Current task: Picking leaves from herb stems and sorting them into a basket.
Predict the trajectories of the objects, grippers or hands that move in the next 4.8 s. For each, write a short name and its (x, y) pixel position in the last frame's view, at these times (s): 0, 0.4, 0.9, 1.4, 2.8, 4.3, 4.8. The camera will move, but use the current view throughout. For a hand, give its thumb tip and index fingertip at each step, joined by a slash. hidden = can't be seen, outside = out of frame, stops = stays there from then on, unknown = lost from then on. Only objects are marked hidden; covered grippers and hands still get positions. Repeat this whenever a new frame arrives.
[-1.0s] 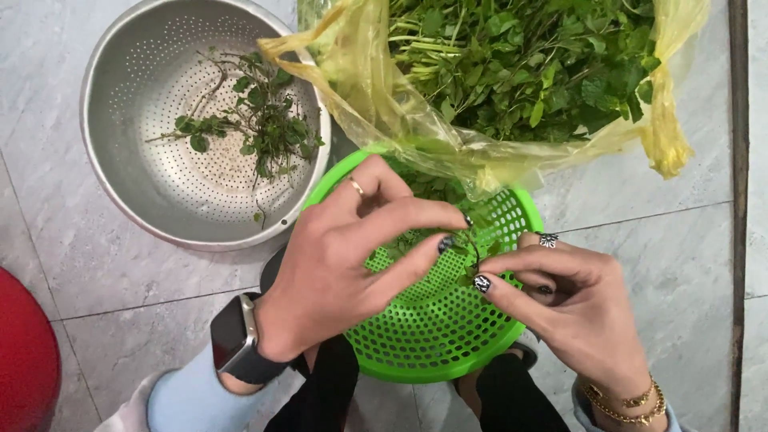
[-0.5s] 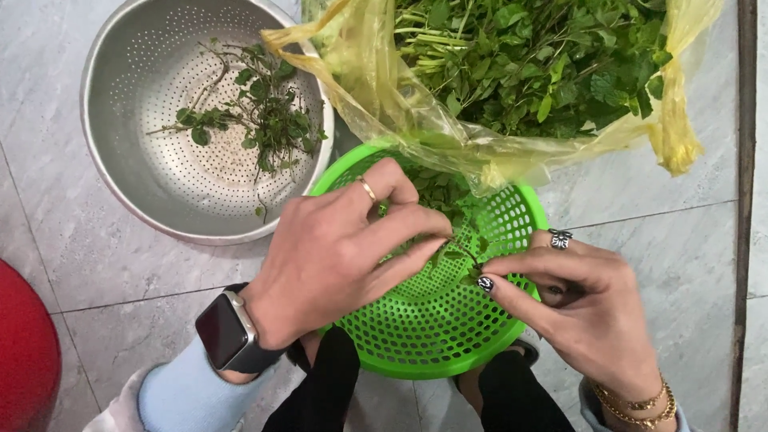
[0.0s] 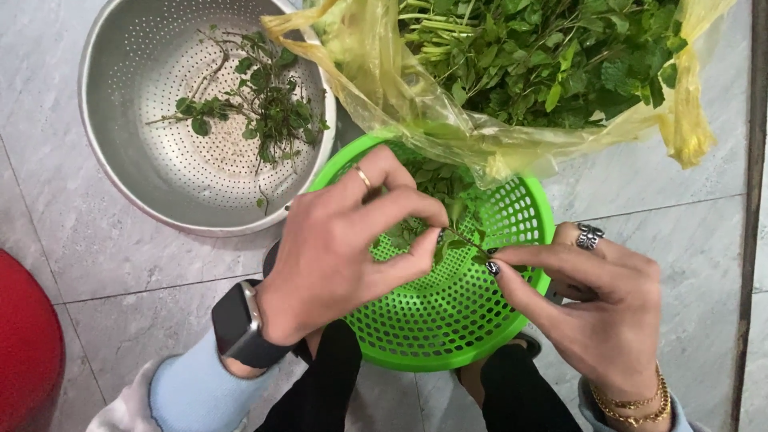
small herb sprig with dark stem: (472, 245) (476, 235) (470, 244) (478, 249) (476, 255) stops
left hand: (424, 230)/(433, 219) (414, 232)/(422, 220) (433, 246)/(436, 232) (443, 245)/(465, 224) (442, 245)/(456, 226) (452, 252)/(457, 238) (453, 263)/(463, 241)
right hand: (503, 273)/(507, 252) (510, 267)/(515, 248) (503, 268)/(509, 251) (497, 289)/(493, 275) (492, 291)/(489, 275) (489, 289)/(480, 261) (485, 284)/(483, 273)

